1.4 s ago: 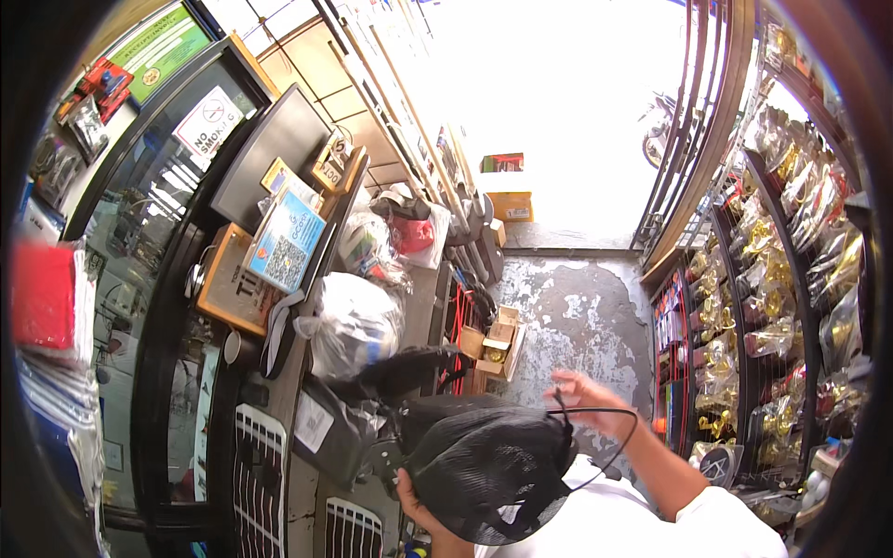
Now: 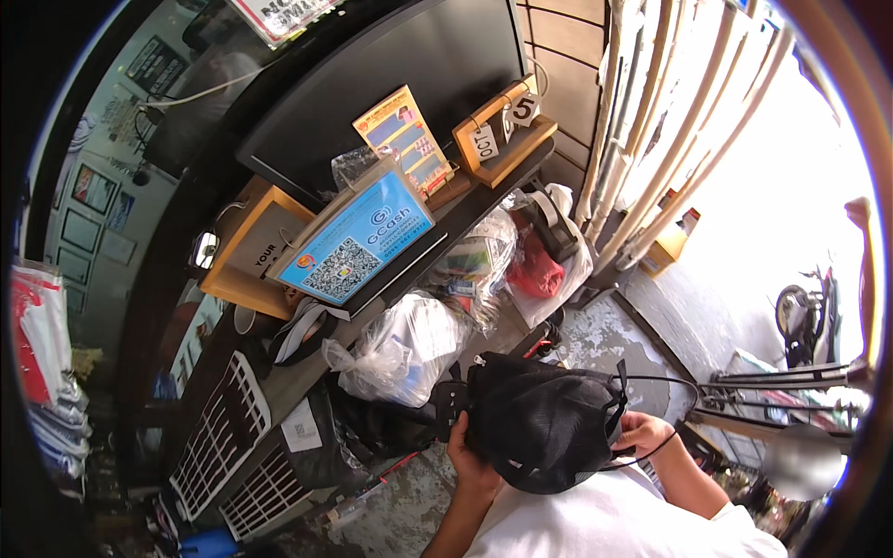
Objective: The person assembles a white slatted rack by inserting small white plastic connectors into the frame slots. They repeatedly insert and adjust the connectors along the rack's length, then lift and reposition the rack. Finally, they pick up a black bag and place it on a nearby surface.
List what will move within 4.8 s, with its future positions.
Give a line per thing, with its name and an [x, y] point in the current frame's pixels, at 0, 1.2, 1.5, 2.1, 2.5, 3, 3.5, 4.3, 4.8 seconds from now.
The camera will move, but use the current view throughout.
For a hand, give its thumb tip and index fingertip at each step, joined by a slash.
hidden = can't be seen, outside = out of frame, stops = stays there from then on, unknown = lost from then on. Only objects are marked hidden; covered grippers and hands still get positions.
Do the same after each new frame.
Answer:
black mesh bag: [537, 423] [548, 379] [557, 389] [608, 371] [588, 369] [519, 326] [510, 286] [504, 281] [590, 382]
left hand: [457, 413]/[487, 395] [473, 392]/[492, 365] [482, 405]/[505, 377] [535, 371]/[553, 350] [552, 334]/[563, 328] [461, 309]/[486, 298] [451, 290]/[472, 271] [452, 277]/[465, 262] [559, 372]/[555, 352]
right hand: [613, 448]/[588, 421] [621, 323]/[584, 315] [606, 341]/[579, 350] [664, 264]/[604, 310] [618, 335]/[589, 304] [524, 302]/[504, 267] [484, 255]/[481, 231] [488, 244]/[488, 224] [608, 342]/[589, 312]

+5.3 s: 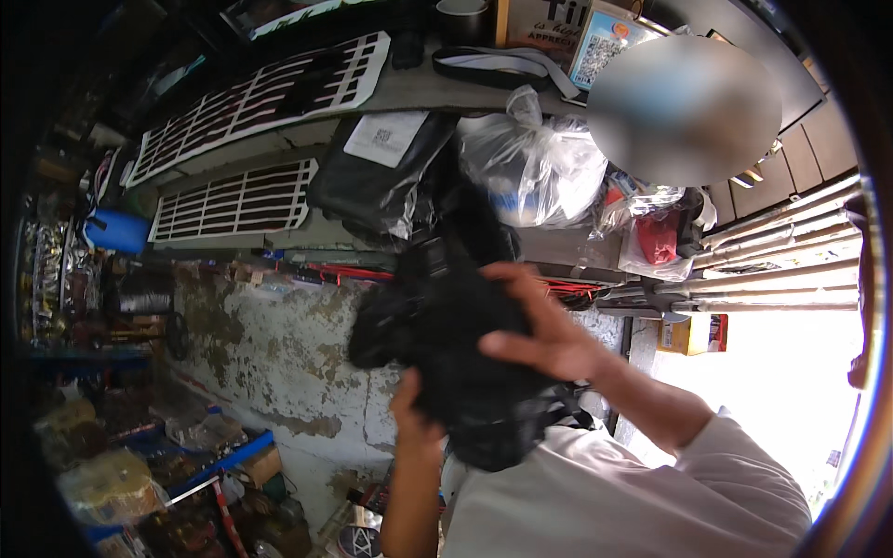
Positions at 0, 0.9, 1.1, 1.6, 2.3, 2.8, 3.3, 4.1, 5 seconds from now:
black mesh bag: [453, 349] [272, 534] [246, 536] [219, 527] [228, 557] hidden hidden hidden outside
left hand: [401, 366]/[442, 332] [286, 544]/[279, 520] [266, 547]/[256, 523] [253, 549]/[248, 533] outside unknown
right hand: [489, 348]/[492, 269] [229, 500]/[251, 498] [209, 507]/[228, 505] [197, 505]/[224, 507] [194, 511]/[212, 508] [226, 489]/[227, 480] [220, 488]/[223, 482] [238, 529]/[240, 524] outside/[265, 557]

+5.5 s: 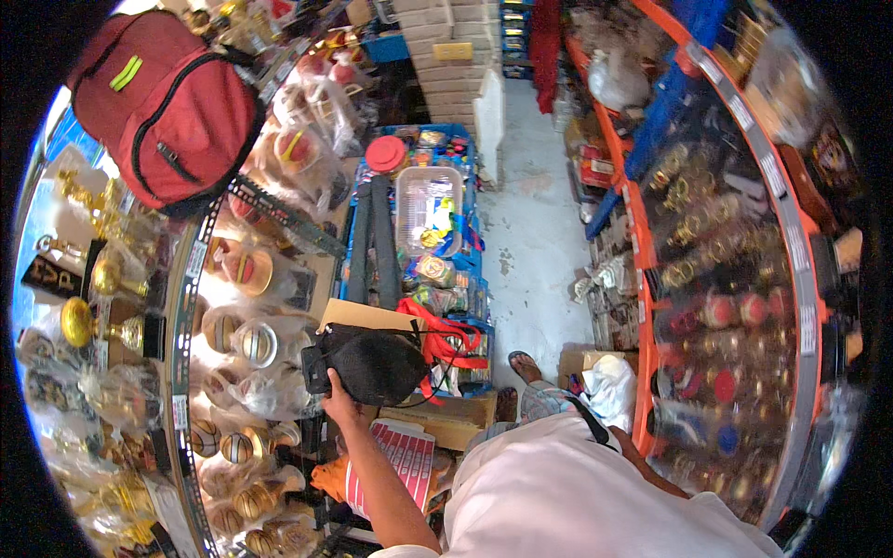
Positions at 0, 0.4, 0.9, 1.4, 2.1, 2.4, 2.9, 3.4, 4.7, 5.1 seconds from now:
left hand: [328, 366]/[331, 377] [331, 390]/[344, 383] [443, 464]/[448, 465] [578, 476]/[583, 478] [558, 539]/[563, 530] [574, 526]/[575, 518] outside outside outside outside
right hand: [604, 431]/[602, 430] [602, 365]/[599, 363] [577, 306]/[578, 307] [533, 330]/[539, 327] [494, 433]/[493, 421] [485, 520]/[479, 506] outside outside unknown

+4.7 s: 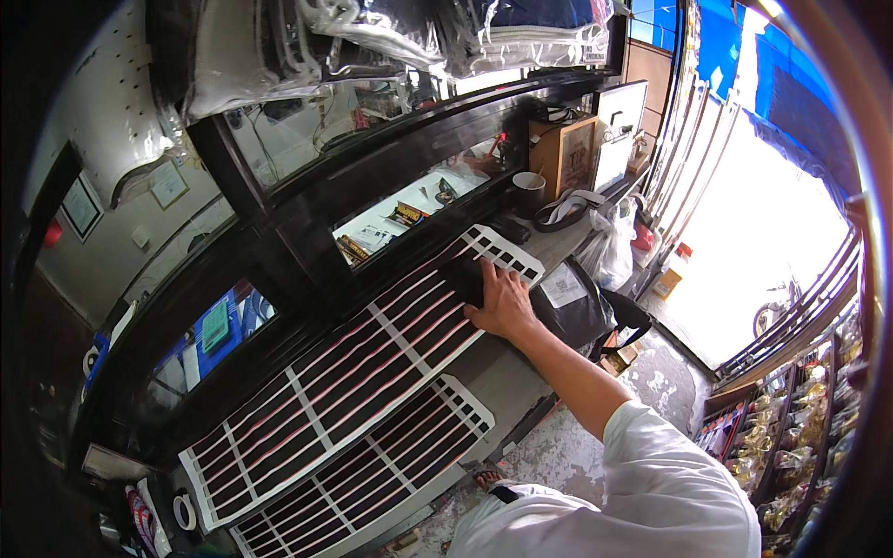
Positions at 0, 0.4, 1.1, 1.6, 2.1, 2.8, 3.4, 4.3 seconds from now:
white and black slatted sheet: [366, 481] [366, 481] [366, 481] [366, 481] [366, 481] [352, 495] [374, 493] outside
small black block: [465, 279] [548, 247] [551, 243] [556, 236] [556, 236] hidden hidden hidden
left hand: [437, 524]/[436, 524] [438, 521]/[437, 521] [444, 503]/[441, 503] outside outside outside [275, 556]/outside outside
right hand: [468, 311]/[487, 260] [552, 273]/[571, 236] [576, 267]/[555, 238] [588, 245]/[570, 225] [512, 422]/[514, 407] [509, 402]/[514, 395] [522, 404]/[521, 398] [746, 211]/[743, 208]

